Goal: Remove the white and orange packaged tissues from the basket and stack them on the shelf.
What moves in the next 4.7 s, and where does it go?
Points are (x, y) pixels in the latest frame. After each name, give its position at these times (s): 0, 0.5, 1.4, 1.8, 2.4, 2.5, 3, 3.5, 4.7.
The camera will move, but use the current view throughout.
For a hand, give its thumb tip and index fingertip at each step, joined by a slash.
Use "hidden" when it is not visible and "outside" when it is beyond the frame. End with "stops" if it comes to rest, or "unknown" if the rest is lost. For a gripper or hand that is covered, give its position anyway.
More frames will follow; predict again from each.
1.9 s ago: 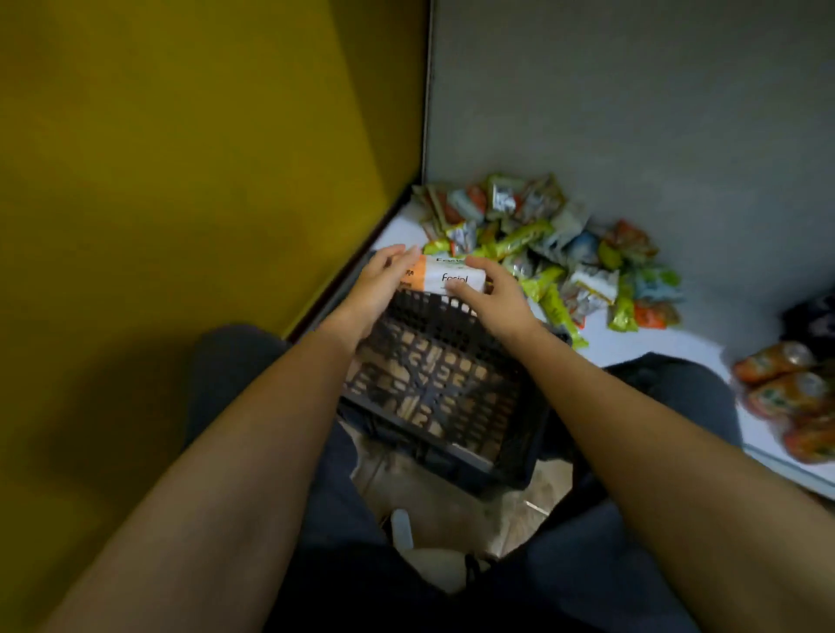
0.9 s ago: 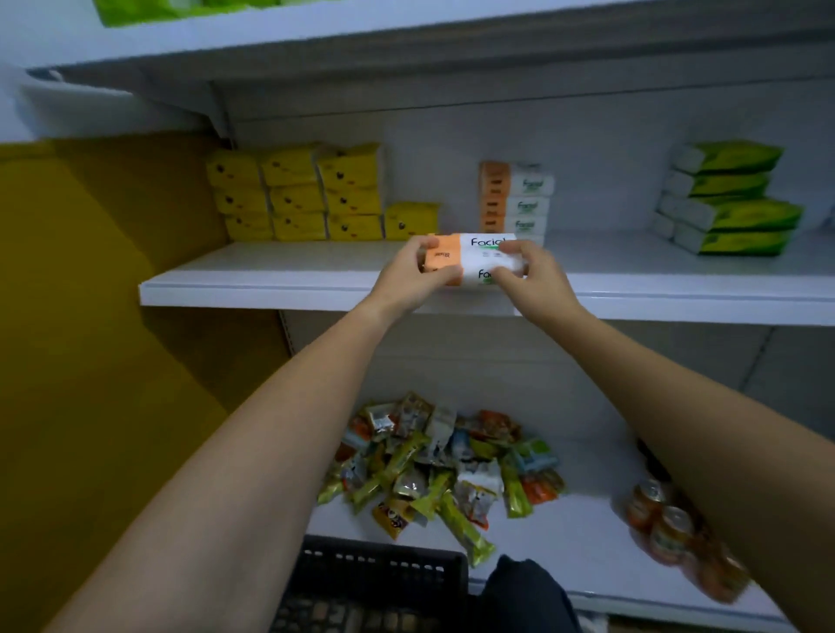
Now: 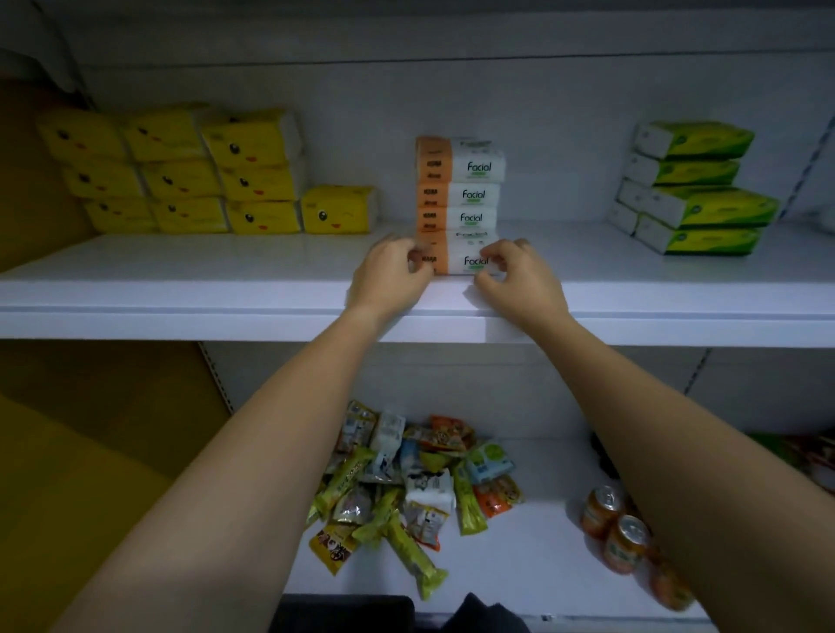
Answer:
white and orange tissue pack: hidden hidden outside outside outside outside outside (277, 444) (471, 218)
left hand: (426, 260)/(429, 247) (295, 427)/(285, 374) outside unknown
right hand: (481, 267)/(483, 248) (315, 470)/(323, 419) outside unknown

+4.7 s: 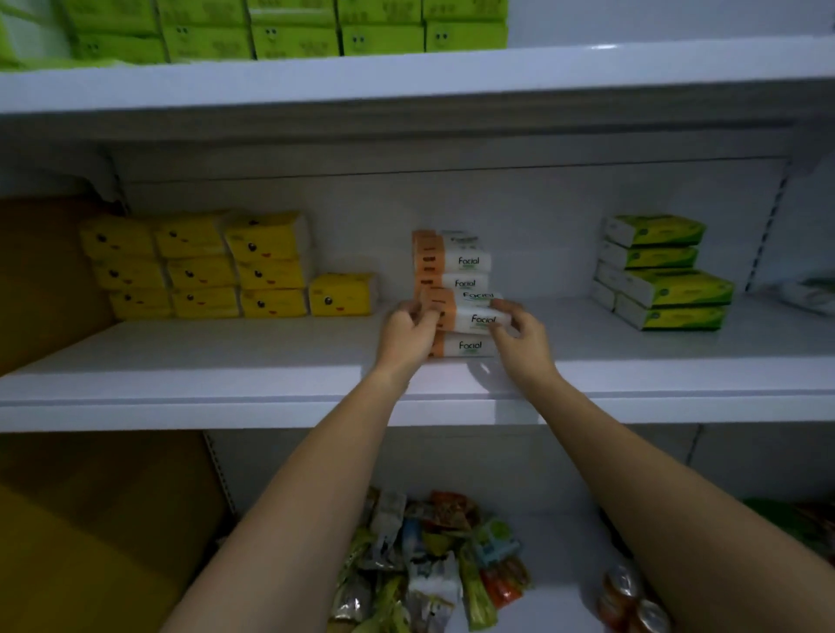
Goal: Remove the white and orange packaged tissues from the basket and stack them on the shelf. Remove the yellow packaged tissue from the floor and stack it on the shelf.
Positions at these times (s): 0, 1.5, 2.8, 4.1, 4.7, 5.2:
yellow tissue pack with a face: hidden outside outside outside (279, 315) (317, 273)
left hand: (439, 301)/(442, 307) outside outside (199, 475)/(207, 454) (274, 287)/(279, 281) (307, 266)/(303, 259)
right hand: (494, 325)/(487, 302) outside outside (343, 529)/(400, 425) (342, 302)/(354, 269) (351, 289)/(365, 256)

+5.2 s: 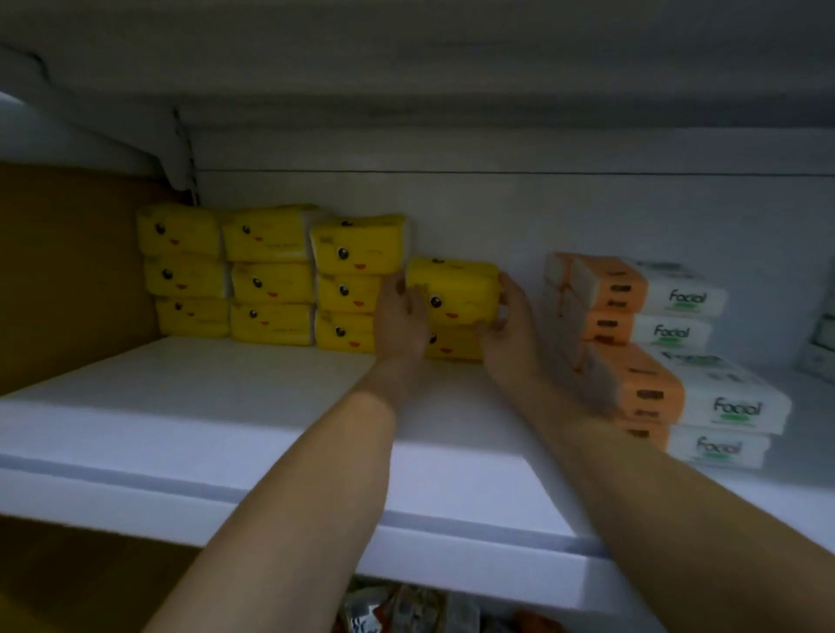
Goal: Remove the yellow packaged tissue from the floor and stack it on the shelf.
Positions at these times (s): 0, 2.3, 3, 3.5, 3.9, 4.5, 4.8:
left hand: (414, 283)/(406, 274) outside outside outside outside unknown
right hand: (476, 321)/(493, 278) outside outside outside unknown

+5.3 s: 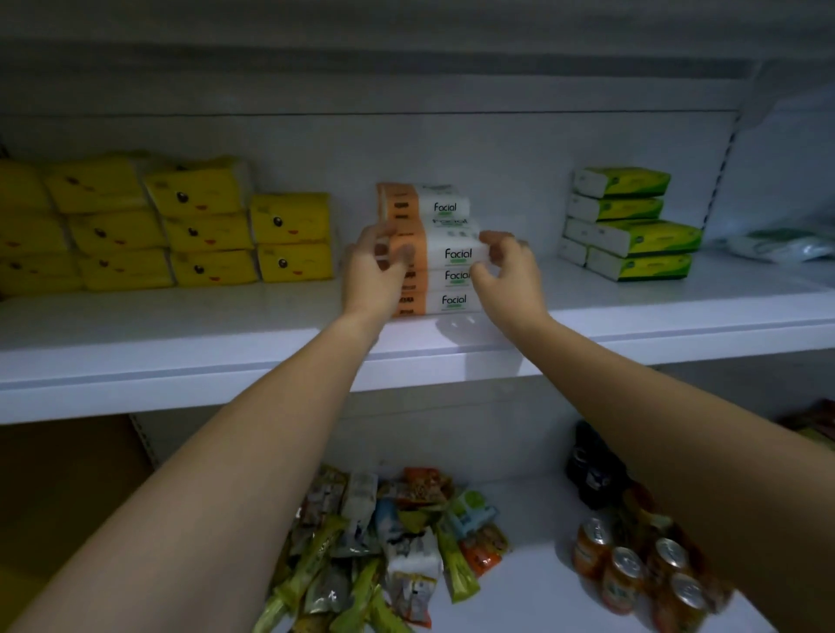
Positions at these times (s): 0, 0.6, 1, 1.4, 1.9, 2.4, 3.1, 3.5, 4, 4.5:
yellow tissue pack with a face: outside outside outside outside outside outside outside (206, 372) (273, 194) (287, 178)
left hand: (411, 241)/(403, 225) (454, 351)/(437, 298) outside/(631, 588) outside outside outside outside/(546, 557) (181, 382)/(123, 309) (242, 168)/(228, 165) (248, 175)/(242, 146)
right hand: (478, 261)/(481, 230) (521, 399)/(529, 325) outside/(675, 621) outside outside outside outside/(744, 545) (261, 410)/(317, 266) (301, 200)/(319, 166) (312, 186)/(324, 159)

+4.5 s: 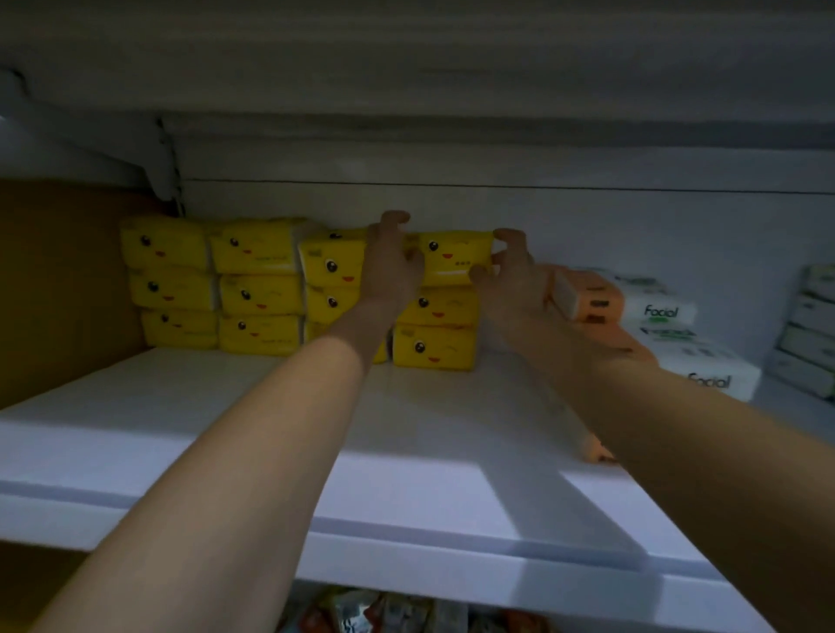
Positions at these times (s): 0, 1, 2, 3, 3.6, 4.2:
left hand: (407, 250)/(405, 219) (476, 430)/(458, 372) outside outside outside unknown
right hand: (478, 268)/(493, 238) (520, 535)/(517, 434) outside unknown

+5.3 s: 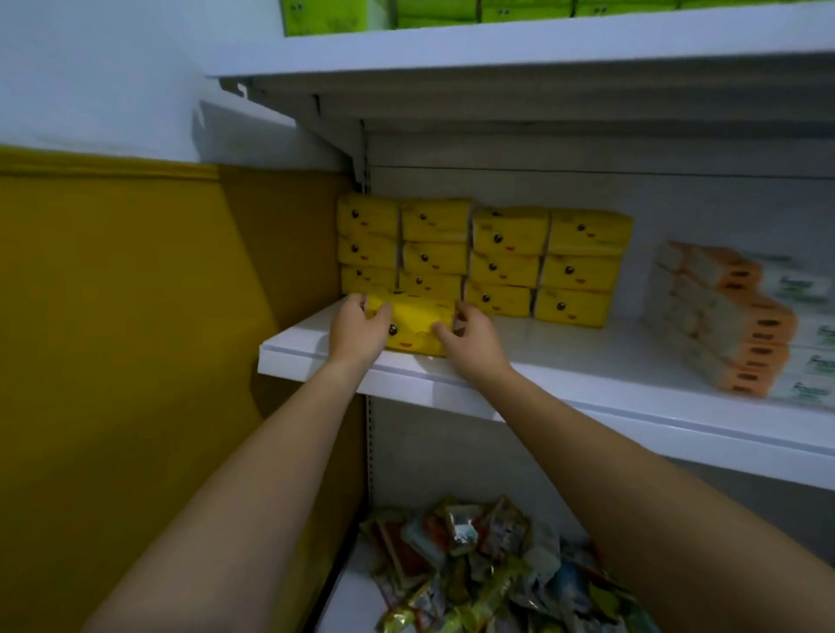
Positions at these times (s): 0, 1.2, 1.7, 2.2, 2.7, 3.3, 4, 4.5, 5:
yellow tissue pack with a face: (410, 324) (357, 284) stops
yellow tissue pack with a face: hidden hidden hidden hidden hidden hidden outside outside (622, 399)
left hand: (389, 300)/(384, 306) (387, 306)/(380, 282) (408, 320)/(400, 297) outside outside unknown
right hand: (434, 321)/(450, 315) (398, 296)/(419, 273) (437, 333)/(443, 305) outside outside unknown

